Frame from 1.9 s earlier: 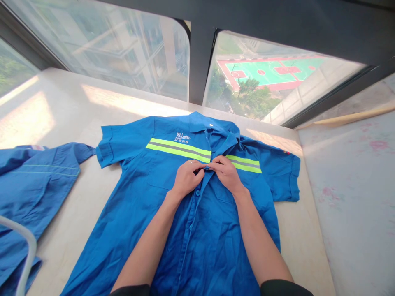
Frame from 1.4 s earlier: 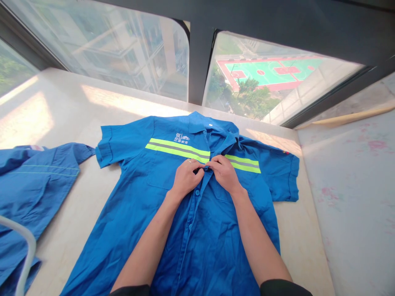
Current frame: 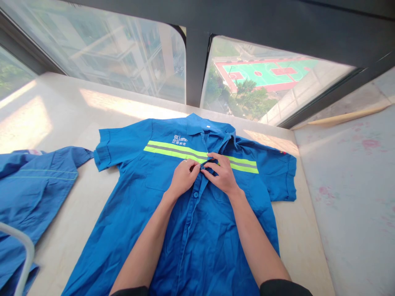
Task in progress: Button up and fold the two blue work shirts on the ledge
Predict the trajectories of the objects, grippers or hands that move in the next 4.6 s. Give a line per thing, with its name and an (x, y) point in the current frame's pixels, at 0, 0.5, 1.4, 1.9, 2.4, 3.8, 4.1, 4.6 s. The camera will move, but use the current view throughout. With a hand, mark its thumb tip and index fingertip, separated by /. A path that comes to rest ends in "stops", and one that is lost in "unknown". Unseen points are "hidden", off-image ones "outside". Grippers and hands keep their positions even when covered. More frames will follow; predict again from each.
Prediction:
blue work shirt with neon yellow stripes: (191, 214) (191, 214) (190, 214) (190, 215) (189, 218) (191, 246) (192, 232) (195, 226)
left hand: (198, 165)/(200, 169) (197, 166)/(199, 168) (198, 166)/(199, 166) (192, 162)/(190, 154) (184, 168)/(178, 153) (204, 236)/(194, 206) (193, 189)/(191, 178) (204, 156)/(201, 146)
right hand: (203, 169)/(204, 168) (203, 169)/(202, 167) (203, 169)/(204, 163) (220, 156)/(222, 149) (214, 161)/(217, 152) (217, 187)/(219, 171) (226, 177)/(222, 173) (219, 161)/(220, 144)

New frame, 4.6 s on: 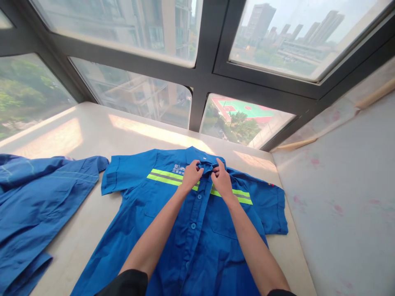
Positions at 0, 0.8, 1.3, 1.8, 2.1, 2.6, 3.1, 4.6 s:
left hand: (202, 169)/(200, 161) (204, 170)/(206, 162) (202, 168)/(204, 164) (203, 169)/(206, 166) (205, 168)/(203, 164) stops
right hand: (213, 173)/(214, 160) (210, 170)/(207, 171) (207, 169)/(206, 170) (208, 170)/(206, 171) (208, 169)/(206, 171) (207, 169)/(204, 168) (206, 169)/(205, 169) (208, 168)/(208, 170)

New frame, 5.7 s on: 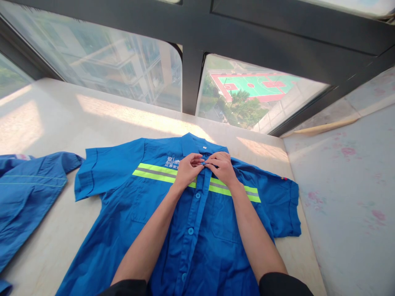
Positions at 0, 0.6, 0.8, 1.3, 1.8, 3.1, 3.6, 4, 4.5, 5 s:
right hand: (205, 163)/(204, 164) (206, 163)/(203, 165) (206, 164)/(203, 165) (206, 164)/(201, 165) (207, 164)/(201, 165) (207, 163)/(205, 164) (207, 164)/(204, 167) (205, 167)/(202, 167) (207, 162)/(203, 158) (208, 162)/(207, 152)

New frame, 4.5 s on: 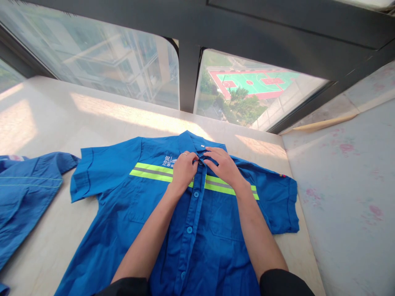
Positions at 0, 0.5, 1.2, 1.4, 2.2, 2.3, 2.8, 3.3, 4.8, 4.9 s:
blue work shirt with neon yellow stripes: (189, 234) (190, 234) (190, 234) (190, 234) (190, 234) (190, 234) (190, 236) (185, 250) (190, 225) (190, 225)
left hand: (196, 161)/(198, 161) (205, 170)/(200, 154) (200, 163)/(204, 159) (202, 162)/(204, 161) (211, 169)/(202, 154) (211, 169)/(202, 154) (211, 172)/(204, 155) (208, 255)/(206, 217) (223, 163)/(221, 148) (222, 163)/(220, 148)
right hand: (206, 161)/(201, 156) (207, 160)/(205, 150) (206, 158)/(207, 148) (204, 160)/(208, 147) unknown

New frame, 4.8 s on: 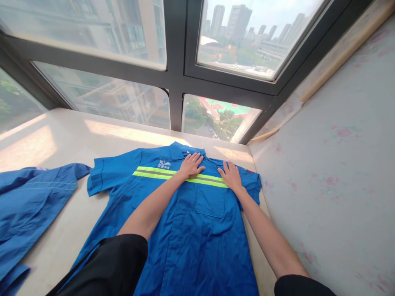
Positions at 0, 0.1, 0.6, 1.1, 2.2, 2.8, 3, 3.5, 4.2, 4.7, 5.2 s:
blue work shirt with neon yellow stripes: (180, 222) (180, 222) (179, 223) (179, 223) (179, 223) (180, 223) (178, 220) (177, 216) (170, 225) (172, 232) (172, 224)
left hand: (204, 167)/(203, 156) (204, 167)/(203, 156) (202, 166)/(200, 155) (200, 163)/(195, 153) (200, 165)/(197, 153) unknown
right hand: (219, 170)/(225, 162) (220, 170)/(225, 162) (213, 159)/(212, 158) (211, 161)/(210, 162) (215, 154)/(214, 152) (217, 152)/(216, 154) (225, 156)/(227, 160) (236, 164)/(240, 166) (222, 196)/(228, 184) (215, 229)/(219, 212) (213, 218)/(217, 203)

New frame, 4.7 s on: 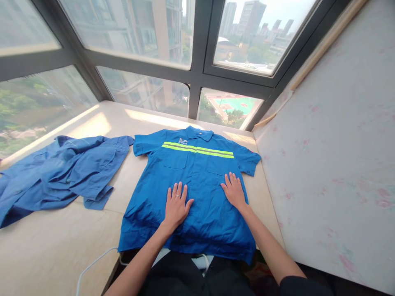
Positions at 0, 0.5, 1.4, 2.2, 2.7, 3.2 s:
blue work shirt with neon yellow stripes: (191, 183) (192, 179) (189, 182) (186, 176) stops
left hand: (192, 199)/(187, 185) (190, 191)/(184, 178) (194, 173)/(185, 165) (217, 171)/(214, 159) stops
right hand: (222, 184)/(225, 175) (221, 178)/(224, 170) (218, 183)/(222, 172) (250, 158)/(254, 155) (249, 152)/(252, 154) (252, 150)/(254, 150)

